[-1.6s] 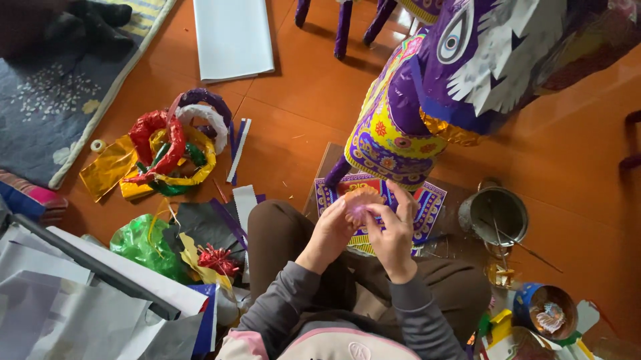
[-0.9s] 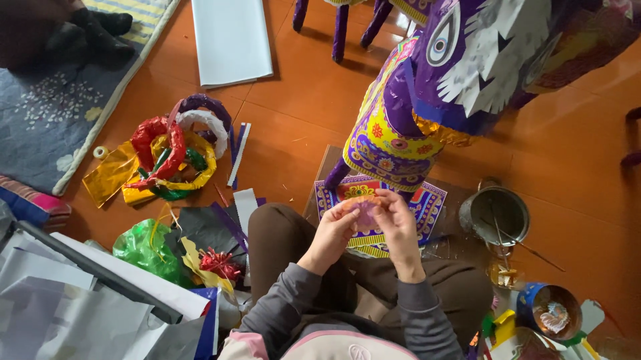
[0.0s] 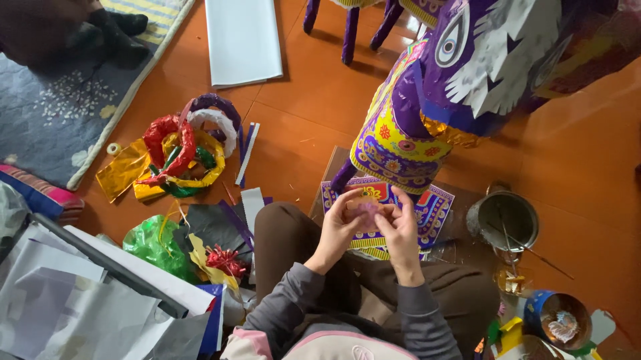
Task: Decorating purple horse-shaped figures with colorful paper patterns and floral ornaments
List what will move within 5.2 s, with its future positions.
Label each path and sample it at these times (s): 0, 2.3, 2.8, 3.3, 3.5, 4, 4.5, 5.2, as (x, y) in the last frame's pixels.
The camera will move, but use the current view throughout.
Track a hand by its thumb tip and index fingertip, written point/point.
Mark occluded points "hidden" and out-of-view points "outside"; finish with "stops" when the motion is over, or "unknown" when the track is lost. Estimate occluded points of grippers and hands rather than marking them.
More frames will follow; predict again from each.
pink and peach paper flower: (369, 210) (353, 226) (347, 219) (340, 202) (342, 196) (348, 201) (355, 201) (406, 229)
thin glue brush: (506, 236) hidden hidden hidden (404, 249) (373, 228) (386, 230) (517, 240)
left hand: (369, 215)/(363, 186) (348, 221)/(343, 223) (344, 216)/(348, 212) (335, 200)/(342, 198) (330, 194)/(335, 188) (334, 199)/(345, 196) (342, 200)/(352, 197) (392, 215)/(407, 216)

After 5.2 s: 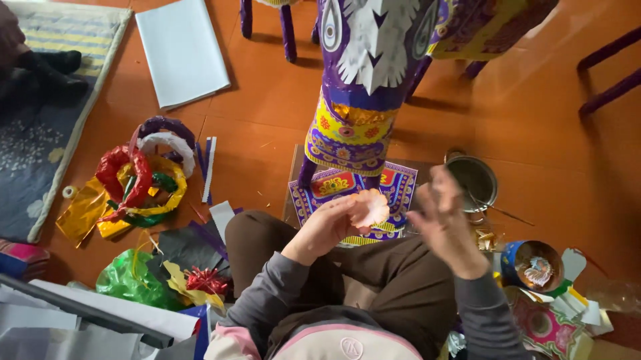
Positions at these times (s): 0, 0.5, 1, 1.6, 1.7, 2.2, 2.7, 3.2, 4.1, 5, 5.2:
pink and peach paper flower: (370, 209) (363, 189) (373, 140) outside outside outside outside outside outside outside outside
left hand: (354, 199)/(369, 197) (366, 215)/(359, 171) (367, 149)/(369, 140) outside outside outside outside outside outside (326, 1)/outside (300, 51)/(282, 1)
right hand: (409, 211)/(426, 177) (372, 193)/(374, 189) (355, 155)/(372, 144) outside outside outside outside (414, 14)/outside outside (435, 33)/(402, 33) (443, 63)/(423, 55)

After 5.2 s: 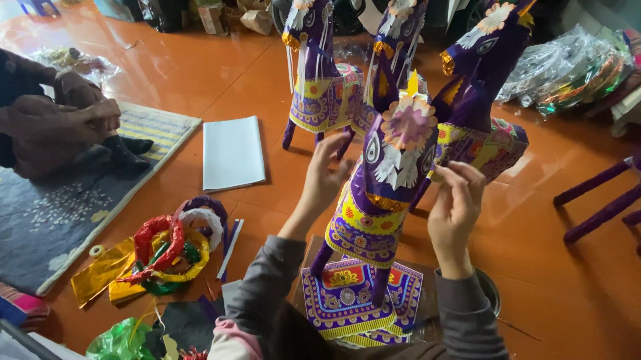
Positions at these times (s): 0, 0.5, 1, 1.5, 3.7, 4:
left hand: (352, 160)/(347, 132) (355, 181)/(373, 167) (358, 186)/(380, 177) (349, 190)/(373, 177) (316, 278)/(309, 258) (318, 273)/(308, 251)
right hand: (448, 177)/(435, 170) (386, 203)/(377, 190) (403, 208)/(399, 189) (427, 200)/(412, 184) unknown

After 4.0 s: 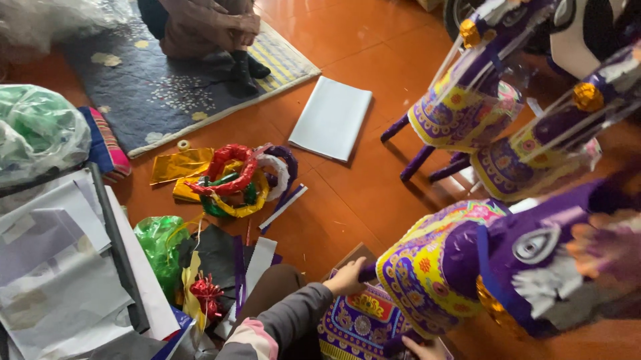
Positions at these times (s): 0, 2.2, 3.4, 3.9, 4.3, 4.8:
decorated purple paper horse: (466, 262) outside outside stops
plain purple paper horse: outside outside outside outside outside (502, 332)
right hand: (402, 335)/(408, 330) outside outside outside outside (391, 265)/(407, 274)

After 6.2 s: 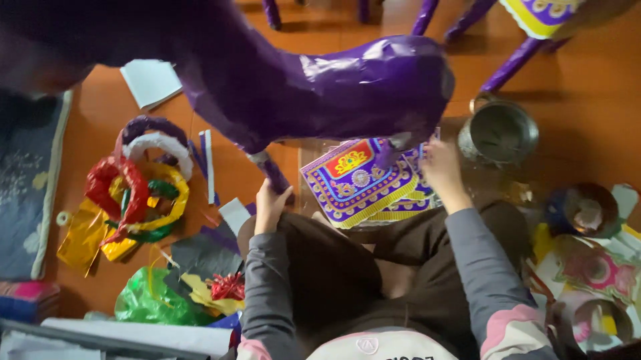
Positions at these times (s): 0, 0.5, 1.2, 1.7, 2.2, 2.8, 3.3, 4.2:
thin glue brush: hidden (487, 146) (228, 79) (218, 86) (322, 164) (349, 149) (408, 150) (494, 151)
plain purple paper horse: (301, 95) (293, 91) (320, 91) (317, 90) (312, 93) (306, 88) (302, 86) (284, 84)
left hand: (292, 188)/(281, 181) (283, 196)/(271, 168) (292, 182)/(278, 174) (289, 182)/(277, 175) (291, 184)/(279, 176) (290, 184)/(278, 176) (288, 184)/(278, 177) (287, 187)/(271, 172)
right hand: (417, 161)/(425, 150) (505, 172)/(499, 164) (281, 143)/(268, 124) (257, 139)/(242, 124) (336, 178)/(329, 174) (335, 179)/(338, 178) (400, 169)/(393, 160) (496, 172)/(500, 164)

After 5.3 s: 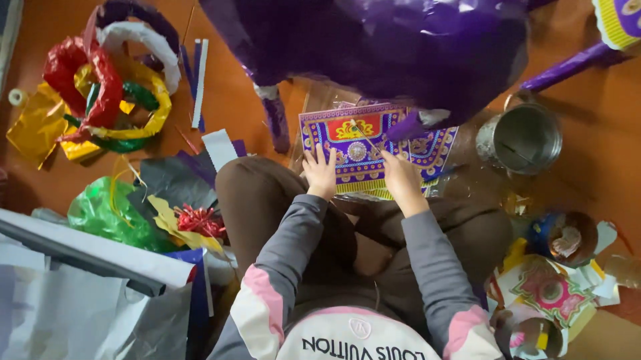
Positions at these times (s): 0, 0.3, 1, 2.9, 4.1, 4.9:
thin glue brush: (370, 141) (385, 191) (382, 176) hidden hidden hidden
purple patterned paper sheet with yellow fringe: (356, 150) (355, 152) (355, 151) (357, 170) stops
yellow serrated paper strip: (180, 228) (180, 228) (180, 228) (155, 222) (75, 264) (208, 244)
left hand: (331, 168)/(335, 150) (331, 167)/(334, 150) (331, 164)/(334, 149) (162, 230)/(161, 225) (99, 268)/(60, 267) (216, 240)/(212, 225)
right hand: (387, 167)/(382, 156) (402, 204)/(395, 198) (400, 193)/(395, 186) unknown

